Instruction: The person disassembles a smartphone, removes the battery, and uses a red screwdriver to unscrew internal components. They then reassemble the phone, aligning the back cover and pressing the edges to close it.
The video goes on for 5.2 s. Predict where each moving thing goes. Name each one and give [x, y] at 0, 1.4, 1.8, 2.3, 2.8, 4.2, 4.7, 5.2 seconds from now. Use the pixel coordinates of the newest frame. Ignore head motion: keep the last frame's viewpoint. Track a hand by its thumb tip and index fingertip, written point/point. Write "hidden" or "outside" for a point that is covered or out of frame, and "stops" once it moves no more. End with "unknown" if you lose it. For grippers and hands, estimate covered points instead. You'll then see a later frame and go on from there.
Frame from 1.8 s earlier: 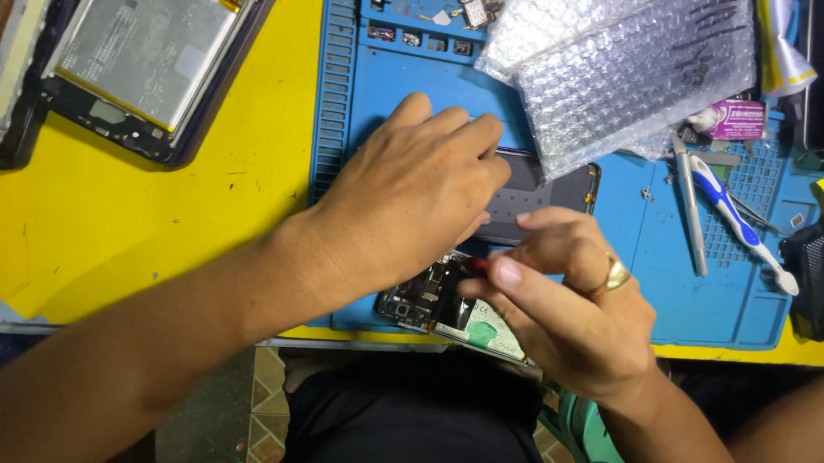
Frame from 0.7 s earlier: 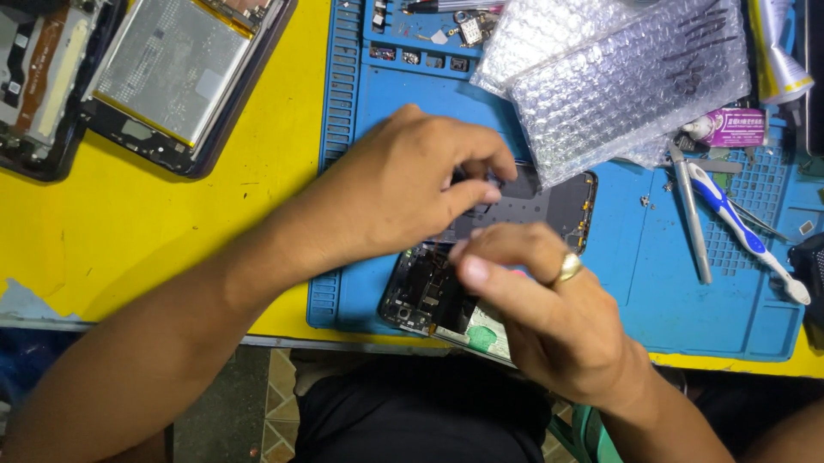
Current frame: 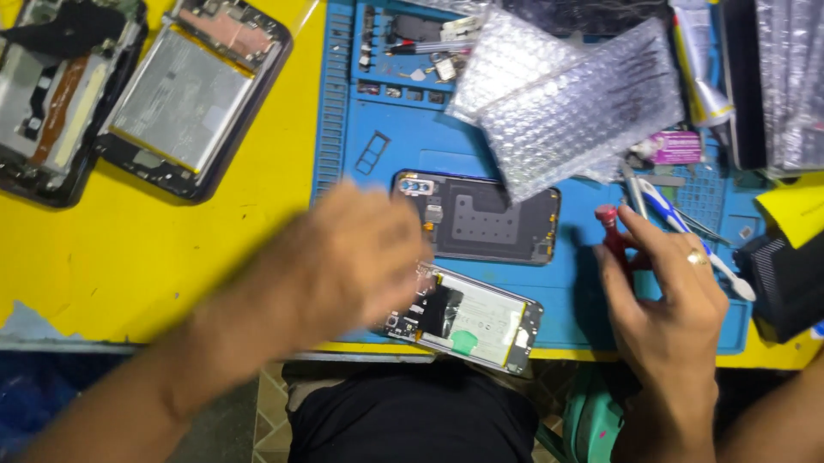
red screwdriver: [614, 238] hidden [571, 261] stops
phone body with black screen: [461, 319] [457, 267] [455, 278] [528, 267] [520, 259] [516, 296] [531, 300] [549, 291]
blue phone back cover: [475, 219] [390, 244] [402, 248] [467, 244] [520, 253] [512, 288] [535, 292] [512, 262]
left hand: [423, 277]/[417, 260] [384, 295]/[402, 207] [390, 280]/[403, 140] [478, 277]/[500, 147] [515, 317]/[559, 179] [489, 350]/[558, 218] [496, 366]/[559, 237] [505, 306]/[511, 247]
right hand: [605, 244]/[624, 211] [491, 267]/[477, 222] [477, 298]/[475, 234] [516, 326]/[504, 235] [454, 322]/[498, 239] [461, 335]/[549, 237] [466, 332]/[586, 247] [468, 292]/[639, 275]

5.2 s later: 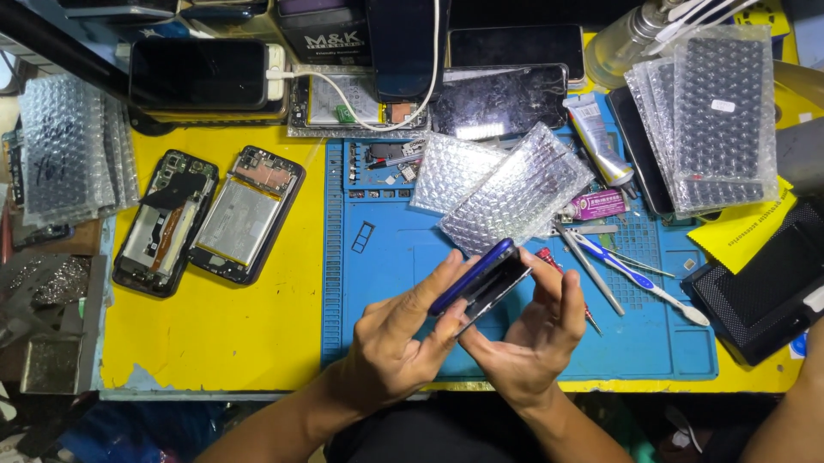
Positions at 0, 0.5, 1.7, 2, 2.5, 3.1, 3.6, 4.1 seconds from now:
phone body with black screen: [494, 293] [455, 298] [464, 406] [464, 408] [475, 410] [434, 395] [431, 397] [425, 397]
blue phone back cover: [472, 277] [435, 245] [466, 369] [466, 370] [480, 372] [433, 352] [432, 363] [424, 363]
left hand: [465, 309]/[453, 260] [411, 299]/[423, 262] [436, 367]/[454, 349] [441, 369]/[451, 343] [439, 379]/[449, 355] [407, 383]/[415, 365] [432, 372]/[449, 356] [437, 370]/[449, 363]
right hand: [453, 309]/[574, 276] [433, 346]/[517, 280] [487, 378]/[483, 359] [490, 378]/[488, 363] [523, 379]/[520, 366] [466, 370]/[458, 351] [454, 389]/[437, 360] [454, 399]/[446, 364]

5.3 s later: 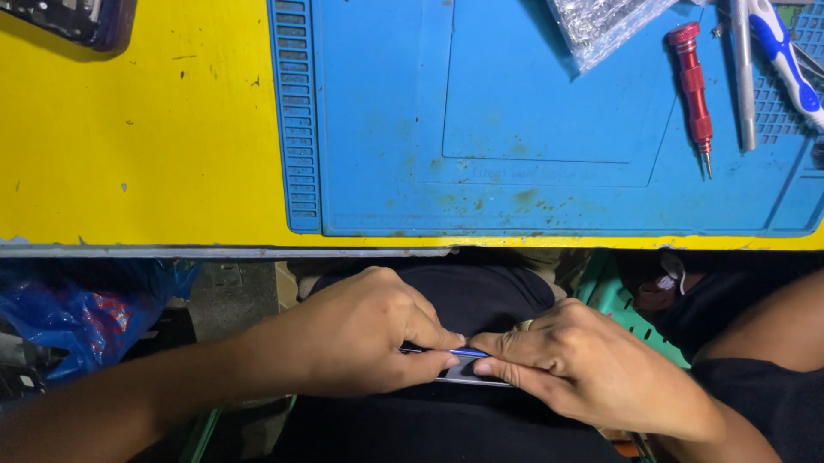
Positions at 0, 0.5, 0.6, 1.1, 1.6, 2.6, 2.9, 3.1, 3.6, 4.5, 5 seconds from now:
phone body with black screen: [463, 378] [465, 377] [465, 377] [484, 381] [494, 379] [427, 383] [455, 349] [519, 267] [556, 199] [591, 257] [585, 245]
blue phone back cover: [461, 352] [462, 351] [463, 352] [478, 356] [487, 355] [437, 344] [442, 314] [489, 240] [597, 231] [599, 244] [585, 221]
left hand: [451, 360]/[465, 350] [459, 355]/[470, 351] [457, 356]/[470, 354] [444, 357]/[460, 348] [476, 359]/[502, 356] [450, 345]/[491, 344] [465, 327]/[535, 291] [501, 276]/[512, 205] [582, 361]/[560, 196] [642, 335]/[676, 249] [604, 320]/[675, 193]
right hand: [481, 378]/[464, 359] [476, 371]/[461, 356] [475, 370]/[461, 358] [531, 377]/[488, 339] [523, 373]/[489, 348] [503, 348]/[469, 332] [605, 253]/[539, 208] [583, 312]/[599, 205] [479, 286]/[554, 195] [544, 246]/[690, 257] [535, 229]/[728, 221]

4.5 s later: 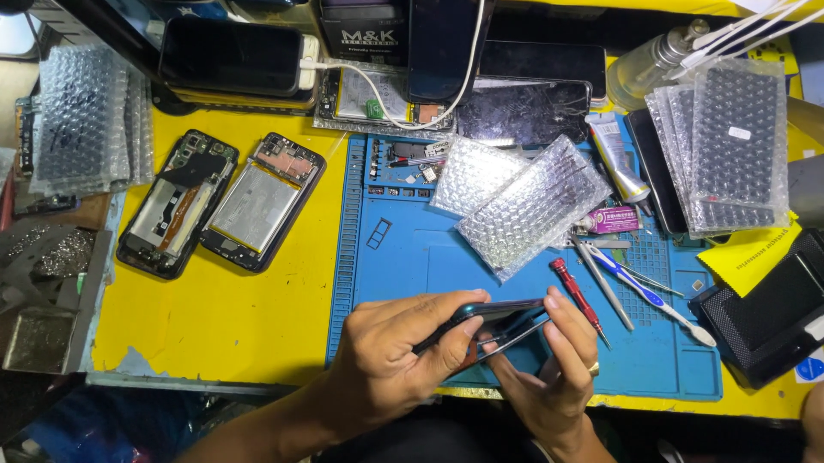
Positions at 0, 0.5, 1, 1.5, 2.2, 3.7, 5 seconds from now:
phone body with black screen: [507, 341] [507, 337] [504, 332] [478, 360] [462, 342] [435, 330] [455, 321]
blue phone back cover: [487, 316] [482, 308] [486, 302] [470, 327] [464, 307] [433, 311] [455, 301]
left hand: [475, 329]/[482, 296] [466, 329]/[477, 277] [448, 328]/[459, 280] [443, 333]/[445, 315] [420, 314]/[428, 295] [415, 317]/[421, 297] [417, 305]/[424, 288]
right hand: [487, 341]/[547, 332] [485, 334]/[563, 313] [492, 333]/[568, 323] [493, 344]/[535, 347] [502, 356]/[497, 328] [460, 320]/[452, 294] [502, 356]/[503, 304]

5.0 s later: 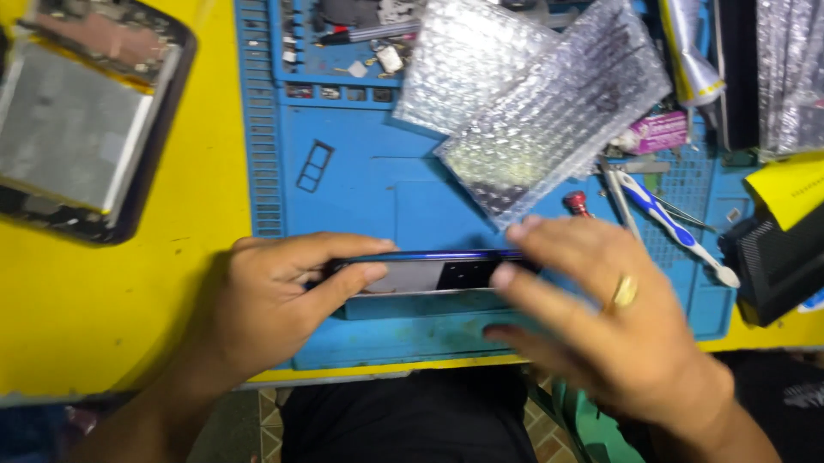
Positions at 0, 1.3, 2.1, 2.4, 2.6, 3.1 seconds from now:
phone body with black screen: [431, 292] [455, 300] [447, 307] [442, 301] [443, 294] [450, 295]
blue phone back cover: [431, 264] [415, 294] [412, 301] [410, 269] [425, 257] [445, 262]
left hand: [378, 272]/[386, 248] [422, 409]/[448, 231] [413, 409]/[442, 237] [417, 384]/[432, 218] [418, 326]/[441, 255] [391, 315]/[399, 265]
right hand: [493, 332]/[501, 275] [473, 335]/[482, 276] [476, 334]/[471, 288] [471, 328]/[454, 298] [474, 340]/[442, 297] [453, 329]/[433, 298]

